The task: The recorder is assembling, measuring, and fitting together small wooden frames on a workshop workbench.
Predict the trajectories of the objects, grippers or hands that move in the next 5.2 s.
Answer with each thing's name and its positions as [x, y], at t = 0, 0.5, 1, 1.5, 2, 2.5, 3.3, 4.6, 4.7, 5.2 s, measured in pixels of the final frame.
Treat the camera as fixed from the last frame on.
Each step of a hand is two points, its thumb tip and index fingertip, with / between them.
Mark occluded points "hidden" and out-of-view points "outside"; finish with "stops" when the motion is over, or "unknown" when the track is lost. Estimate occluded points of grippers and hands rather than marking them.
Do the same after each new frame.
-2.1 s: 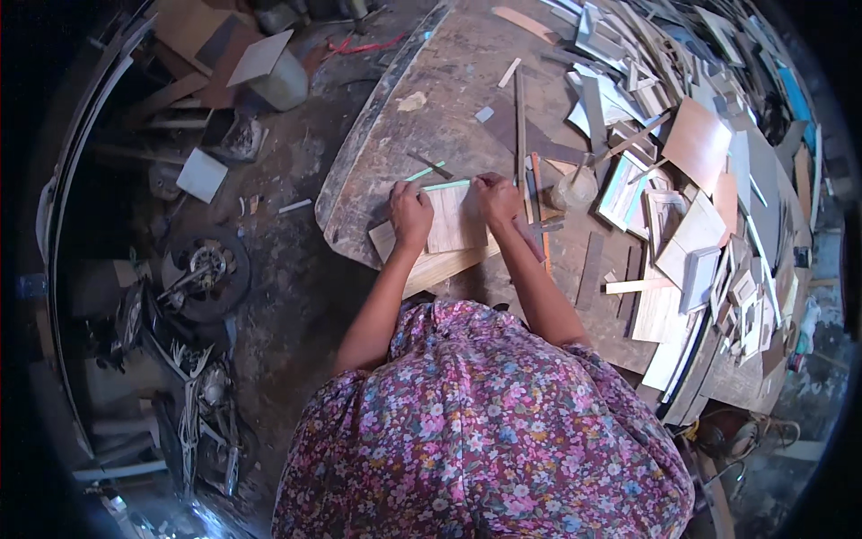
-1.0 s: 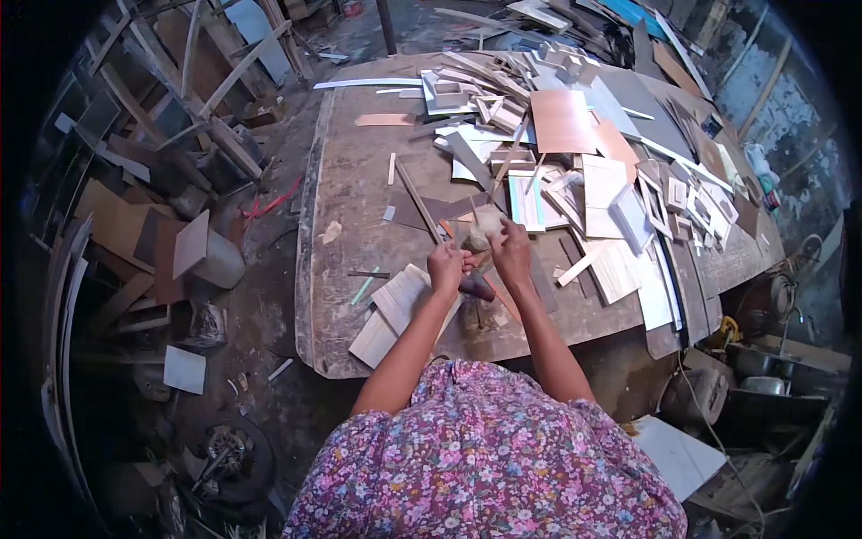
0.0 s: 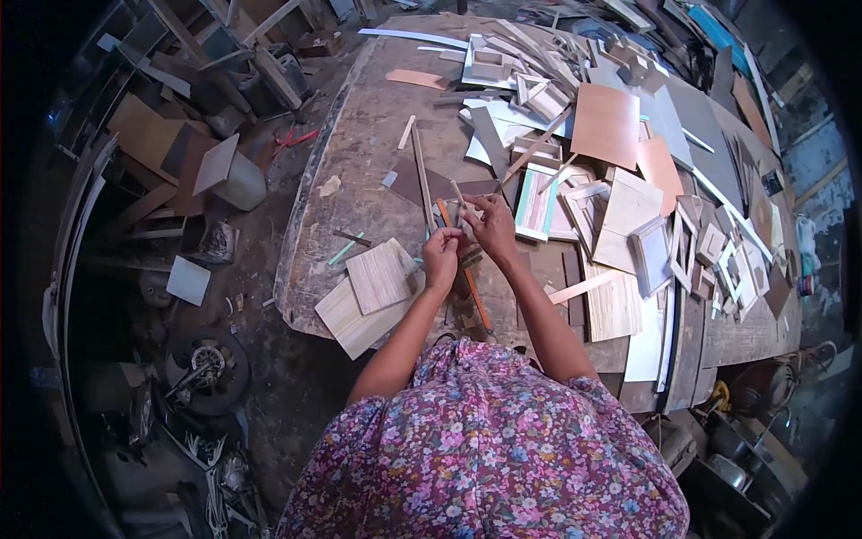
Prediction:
short thin wooden strip with green face: hidden hidden [461, 196] [468, 200] [471, 203] [463, 198] [454, 214] [471, 210] stops
long wooden glue brush: [459, 197] [484, 195] [491, 212] [496, 217] [499, 220] [518, 213] [511, 213] [535, 212] [532, 215] [539, 213]
left hand: [455, 239]/[459, 232] [454, 232]/[453, 222] [475, 229]/[470, 206] [478, 239]/[478, 215] [479, 242]/[480, 219] [475, 236]/[472, 212] [454, 224]/[454, 214] [466, 225]/[469, 220] stops
right hand: [465, 211]/[471, 197] [479, 206]/[484, 204] [497, 215]/[499, 214] [498, 228]/[499, 225] [500, 230]/[504, 228] [518, 216]/[516, 218] [514, 206]/[514, 204] [532, 200]/[527, 209] [529, 203]/[525, 211] [539, 199]/[534, 207]

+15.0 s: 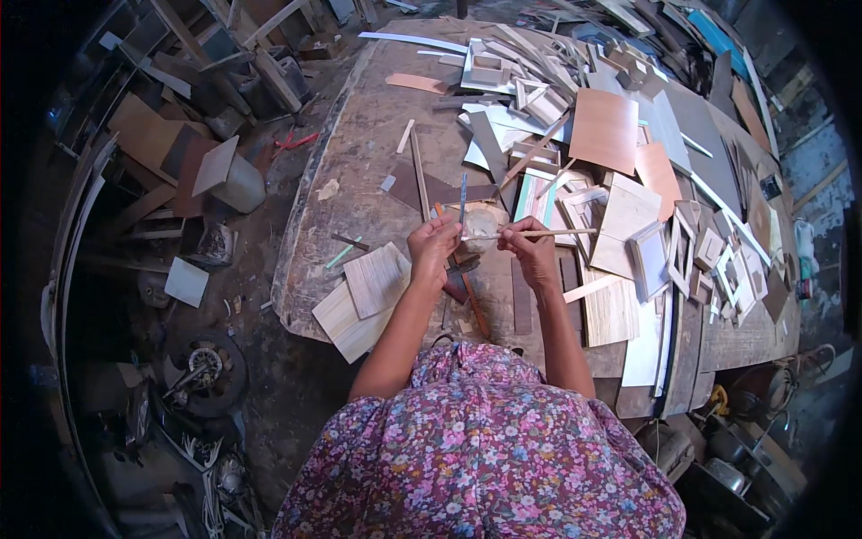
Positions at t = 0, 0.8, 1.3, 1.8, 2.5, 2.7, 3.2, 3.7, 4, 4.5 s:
short thin wooden strip with green face: [463, 202] [461, 204] [475, 211] [483, 221] [469, 213] [470, 212] [468, 207] [468, 215] [460, 217] [461, 235]
long wooden glue brush: [529, 234] [525, 235] [527, 229] [543, 212] [534, 218] [532, 224] [527, 228] stops
left hand: [458, 225]/[451, 217] [456, 228]/[451, 224] [468, 233]/[464, 224] [474, 235]/[467, 223] [462, 232]/[462, 218] [463, 233]/[458, 218] [458, 230]/[453, 219] [452, 227]/[455, 223] [460, 227]/[459, 226] [458, 230]/[456, 233]
right hand: [508, 231]/[512, 232] [502, 234]/[507, 234] [509, 223]/[510, 224] [527, 201]/[529, 200] [514, 210]/[518, 208] [511, 218]/[514, 216] [506, 226]/[511, 224] [506, 231]/[511, 229] stops

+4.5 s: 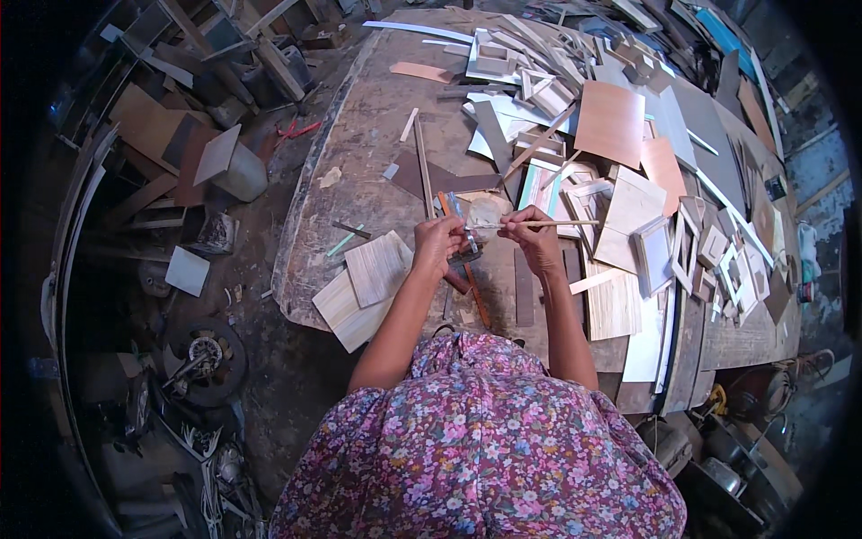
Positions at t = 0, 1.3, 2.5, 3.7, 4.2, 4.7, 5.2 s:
short thin wooden strip with green face: [463, 224] [467, 230] [476, 241] hidden [379, 247] stops
long wooden glue brush: [531, 224] [526, 230] [522, 218] [482, 223] stops
left hand: [460, 219]/[459, 222] [458, 221]/[465, 223] [473, 236]/[476, 239] [396, 257]/[394, 253] [359, 257]/[354, 249] [361, 260]/[362, 255] [357, 263]/[355, 256]
right hand: [511, 225]/[516, 222] [507, 238]/[511, 235] [498, 212]/[505, 211] [408, 234]/[410, 232] stops

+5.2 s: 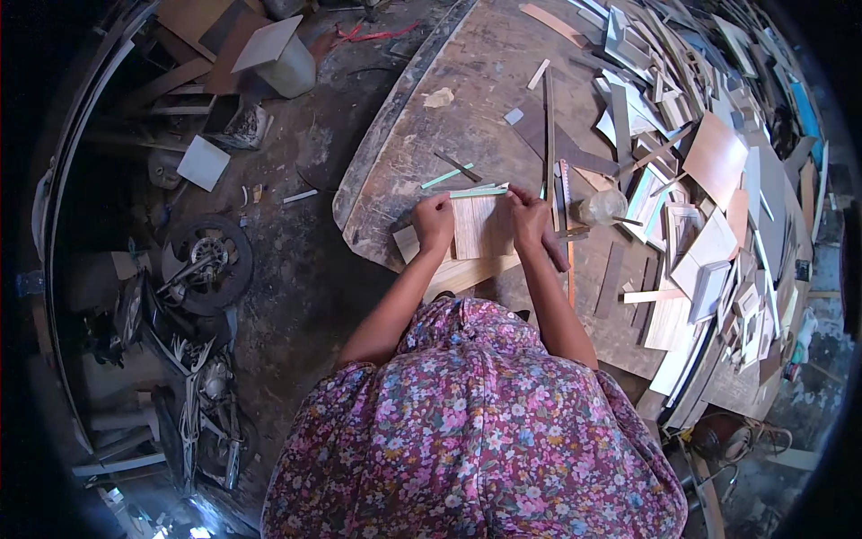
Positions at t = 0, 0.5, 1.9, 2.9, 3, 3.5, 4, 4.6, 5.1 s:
left hand: [447, 202]/[445, 194] [444, 204]/[448, 195] [445, 203]/[449, 195] [447, 196]/[446, 190] [449, 193]/[447, 191] [459, 188]/[448, 193] [461, 195]/[465, 189] [457, 195]/[460, 190] [455, 194]/[457, 189]
right hand: [509, 193]/[512, 187] [508, 195]/[512, 187] [505, 192]/[509, 190] [505, 192]/[507, 189] [505, 193]/[508, 188] [504, 188]/[510, 189] [500, 190]/[508, 183] [489, 196]/[485, 188] [489, 194]/[483, 186]

